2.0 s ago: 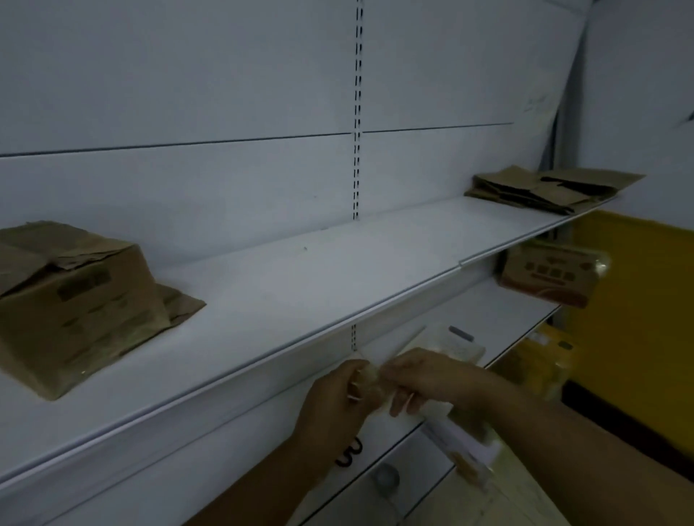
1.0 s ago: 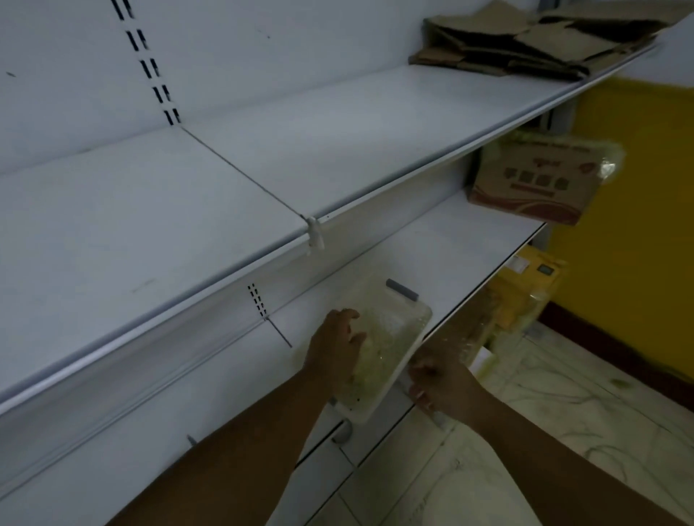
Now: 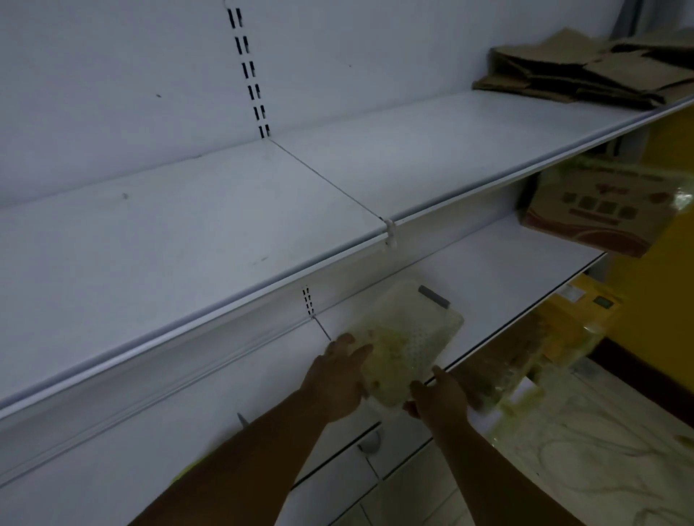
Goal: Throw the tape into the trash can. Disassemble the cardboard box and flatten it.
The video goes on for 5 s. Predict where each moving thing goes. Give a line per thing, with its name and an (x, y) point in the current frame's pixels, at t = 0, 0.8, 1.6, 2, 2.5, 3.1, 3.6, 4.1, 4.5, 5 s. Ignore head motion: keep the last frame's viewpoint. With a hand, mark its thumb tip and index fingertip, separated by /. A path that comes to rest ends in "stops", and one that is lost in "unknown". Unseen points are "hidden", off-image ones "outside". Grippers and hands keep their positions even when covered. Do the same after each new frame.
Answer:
translucent plastic bin with grey handles: (399, 345) (372, 330) stops
left hand: (363, 379)/(368, 338) (385, 372)/(389, 324) unknown
right hand: (413, 381)/(432, 365) (410, 383)/(450, 351) outside unknown

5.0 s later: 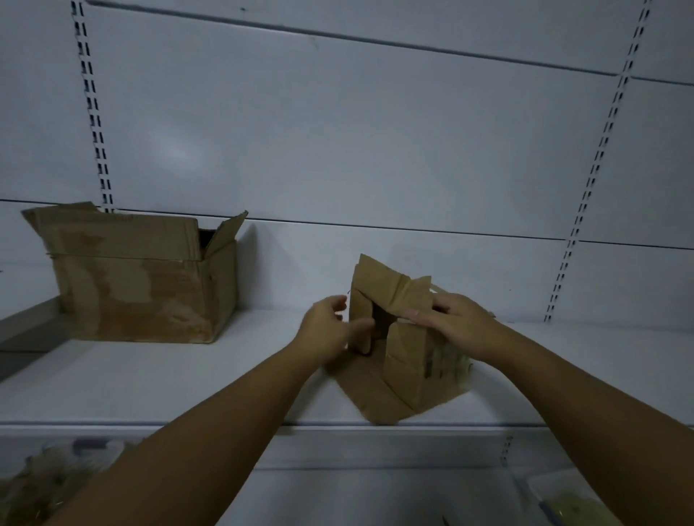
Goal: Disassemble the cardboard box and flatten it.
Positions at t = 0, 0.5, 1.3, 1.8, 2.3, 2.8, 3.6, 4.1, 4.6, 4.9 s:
small cardboard box with white label: (404, 342) (390, 347) (384, 342) (389, 358) (388, 380) (394, 357) (443, 376) outside outside outside
left hand: (372, 318)/(347, 296) (323, 319)/(301, 318) (339, 340)/(341, 342) (355, 317)/(356, 307) (380, 360)/(386, 338) (378, 349)/(373, 332) (392, 346)/(368, 315) outside outside outside
right hand: (402, 308)/(397, 301) (395, 312)/(394, 312) (375, 294)/(375, 310) (378, 340)/(380, 342) (396, 355)/(393, 329) (412, 335)/(417, 327) (488, 372)/(532, 372) outside outside outside

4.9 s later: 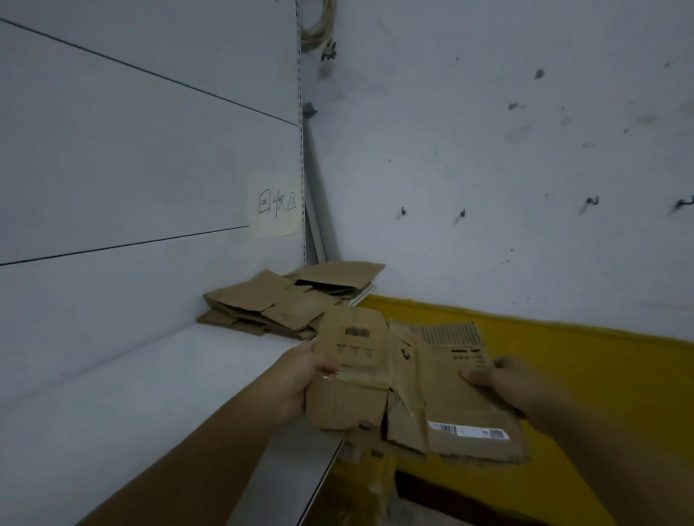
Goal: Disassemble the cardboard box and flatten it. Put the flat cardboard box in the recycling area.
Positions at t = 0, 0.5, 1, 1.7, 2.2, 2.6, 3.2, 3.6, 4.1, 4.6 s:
small cardboard box with white label: (407, 385) (398, 307) (360, 253) (343, 253) (336, 276) (333, 279) (333, 280) (338, 266) hidden hidden
left hand: (336, 369)/(348, 347) (355, 296)/(353, 283) (325, 253)/(320, 252) (304, 236)/(299, 236) (329, 277)/(307, 272) (328, 281)/(307, 275) (329, 279)/(306, 270) (286, 257)/(258, 242) (137, 421)/(28, 430) unknown
right hand: (456, 368)/(461, 378) (433, 289)/(431, 299) (381, 238)/(384, 245) (354, 250)/(348, 250) (352, 244)/(352, 254) (326, 278)/(311, 273) (326, 277)/(313, 275) (305, 271)/(292, 262) (227, 404)/(170, 382) outside

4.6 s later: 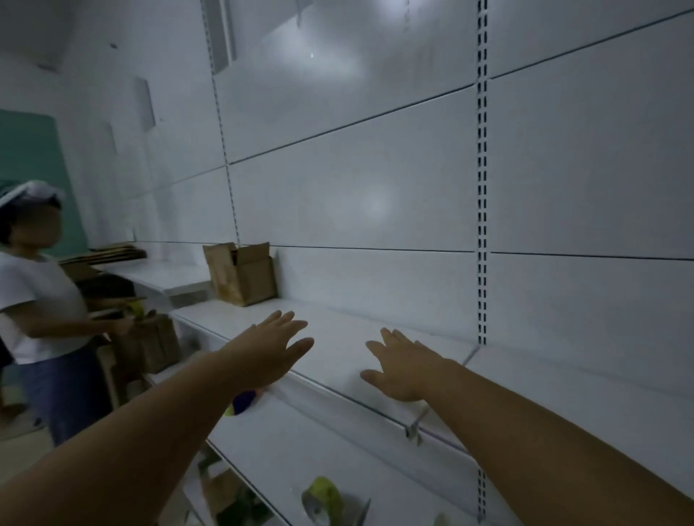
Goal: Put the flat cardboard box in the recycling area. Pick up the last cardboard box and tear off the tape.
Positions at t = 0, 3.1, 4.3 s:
larger stained cardboard box: (242, 274) (238, 290) (220, 270)
left hand: (311, 338)/(308, 315) (282, 293)/(287, 292) (261, 296)/(265, 270)
right hand: (361, 370)/(367, 335) (272, 275)/(278, 271) (266, 292)/(280, 267)

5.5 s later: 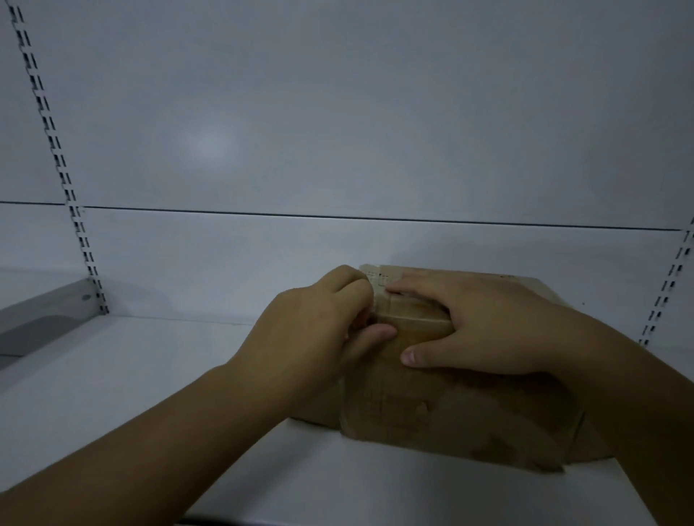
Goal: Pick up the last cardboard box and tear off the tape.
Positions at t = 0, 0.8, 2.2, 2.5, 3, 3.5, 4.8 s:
larger stained cardboard box: (455, 367) (457, 370) (445, 367) (456, 382) (416, 394) (432, 386) (410, 400)
strip of clear packing tape: (371, 291) (374, 289) (347, 301) (414, 354) (442, 322) (426, 312) (425, 311)
left hand: (400, 322)/(362, 323) (371, 321)/(351, 334) (341, 304)/(320, 302) (422, 362)/(386, 365) (441, 297)/(424, 307) (400, 274)/(407, 298) (404, 389)/(424, 292)
right hand: (391, 356)/(373, 272) (393, 354)/(375, 270) (409, 366)/(372, 302) (464, 277)/(463, 288) (466, 344)/(481, 330) (484, 376)/(498, 345) (436, 337)/(448, 293)

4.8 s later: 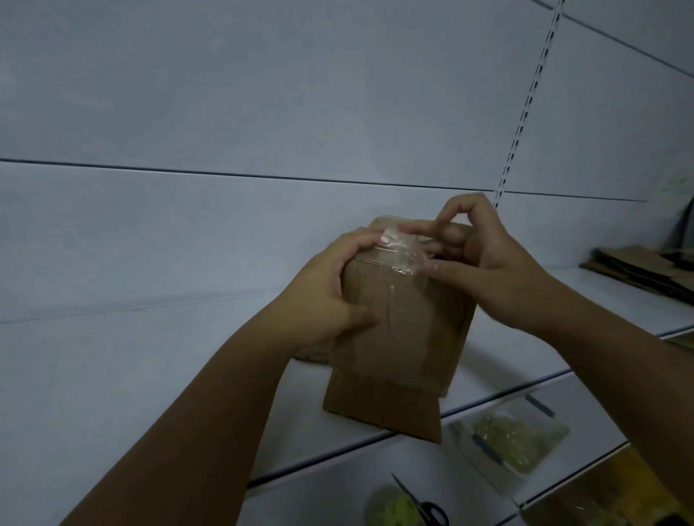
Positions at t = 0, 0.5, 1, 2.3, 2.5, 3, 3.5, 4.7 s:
larger stained cardboard box: (399, 320) (397, 319) (401, 321) (454, 312) (454, 311) (448, 313) (447, 318) (450, 310)
strip of clear packing tape: (401, 249) (406, 253) (410, 264) (455, 236) (467, 230) (445, 234) (428, 238) (414, 236)
left hand: (385, 317)/(394, 236) (408, 314)/(395, 244) (389, 264)/(390, 246) (438, 315)/(411, 234) (424, 314)/(402, 254) (390, 295)/(390, 274) (389, 282)/(387, 291) (402, 277)/(389, 234)
right hand: (419, 266)/(426, 230) (410, 311)/(396, 240) (426, 303)/(412, 206) (445, 204)/(433, 217) (467, 199)/(438, 217) (437, 213)/(422, 205) (416, 226)/(404, 227) (405, 255)/(406, 260)

